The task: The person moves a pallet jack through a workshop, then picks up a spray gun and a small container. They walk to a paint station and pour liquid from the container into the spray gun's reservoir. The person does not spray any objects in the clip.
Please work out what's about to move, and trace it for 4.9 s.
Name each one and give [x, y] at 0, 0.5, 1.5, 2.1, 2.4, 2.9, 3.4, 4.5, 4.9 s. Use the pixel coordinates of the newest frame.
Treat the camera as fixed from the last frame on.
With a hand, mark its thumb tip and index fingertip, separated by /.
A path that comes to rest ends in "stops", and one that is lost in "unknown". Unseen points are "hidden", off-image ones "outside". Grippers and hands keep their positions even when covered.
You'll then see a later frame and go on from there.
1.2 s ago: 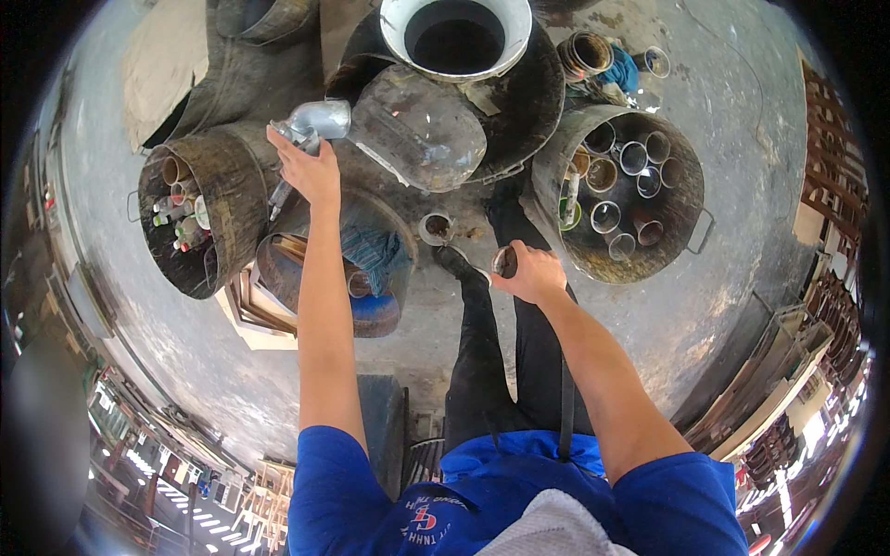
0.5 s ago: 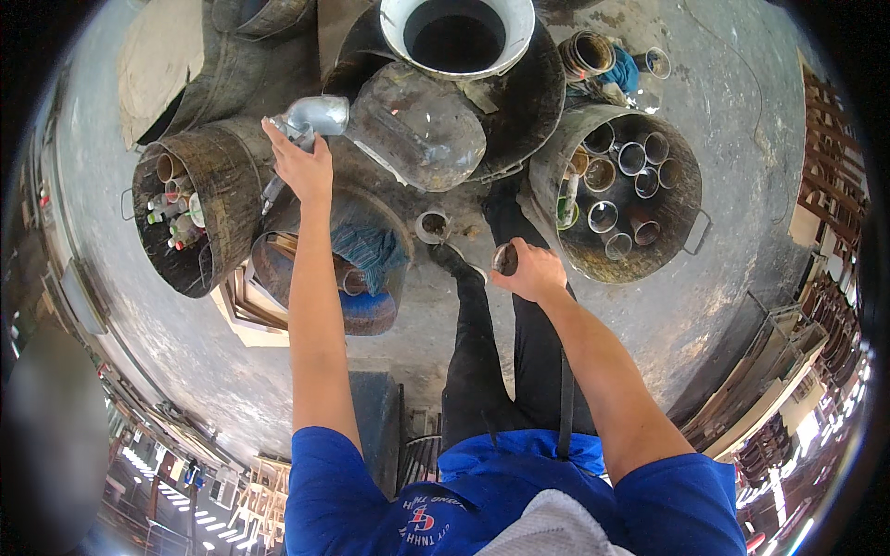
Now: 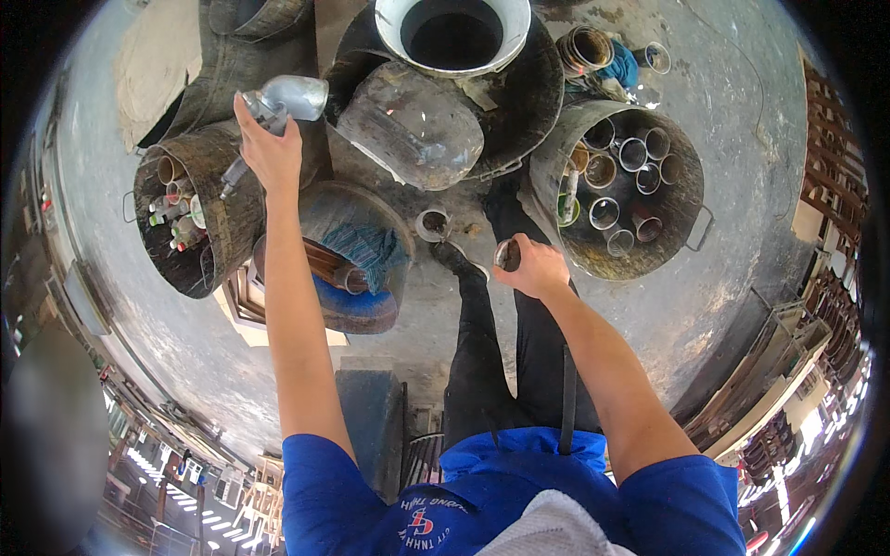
metal spray gun: [274, 107] [258, 88] [240, 89] [237, 81] [238, 80] [245, 78] [246, 78] [254, 76] [263, 76]
left hand: [292, 115]/[237, 96] [279, 100]/[219, 78] [260, 100]/[198, 82] [254, 98]/[190, 85] [255, 98]/[197, 84] [260, 97]/[209, 79] [261, 95]/[209, 76] [267, 94]/[218, 74] [276, 96]/[229, 71]

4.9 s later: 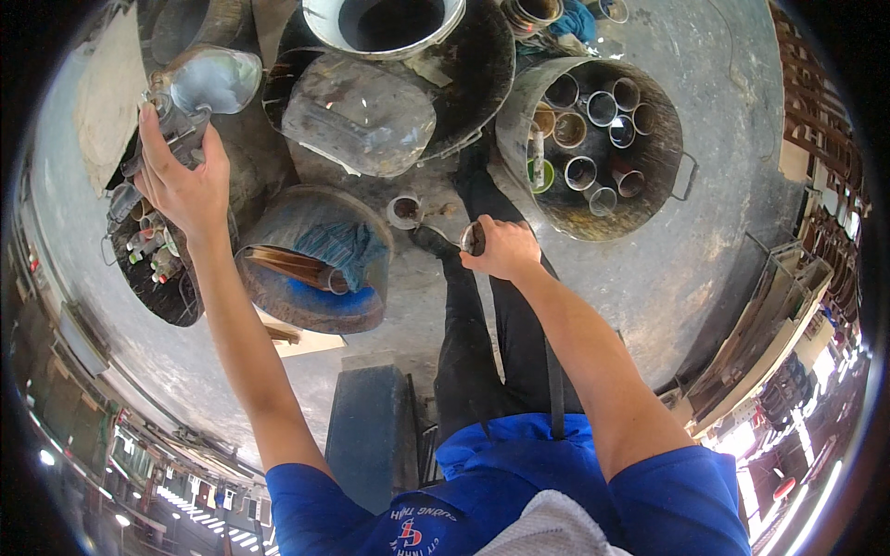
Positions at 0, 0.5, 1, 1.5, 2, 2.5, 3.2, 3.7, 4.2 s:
metal spray gun: [184, 101] [222, 103] [238, 112] [250, 232] [324, 460] [450, 497] [649, 390] [744, 337] [812, 232]
small round metal lid: [474, 238] [476, 237] [481, 235] [484, 229] [529, 317] [602, 349] [692, 426] [763, 364] [829, 270]
left hand: [202, 116]/[147, 107] [240, 111]/[182, 95] [256, 117]/[200, 100] [253, 252]/[227, 240] [339, 480]/[293, 448] [464, 504]/[441, 493] [649, 406]/[627, 383] [744, 354]/[745, 319] [815, 250]/[810, 204]
right hand: [466, 260]/[487, 228] [468, 256]/[491, 229] [472, 253]/[495, 226] [471, 247]/[491, 209] [519, 338]/[519, 300] [603, 367]/[603, 328] [678, 436]/[706, 414] [753, 377]/[772, 352] [824, 283]/[833, 259]

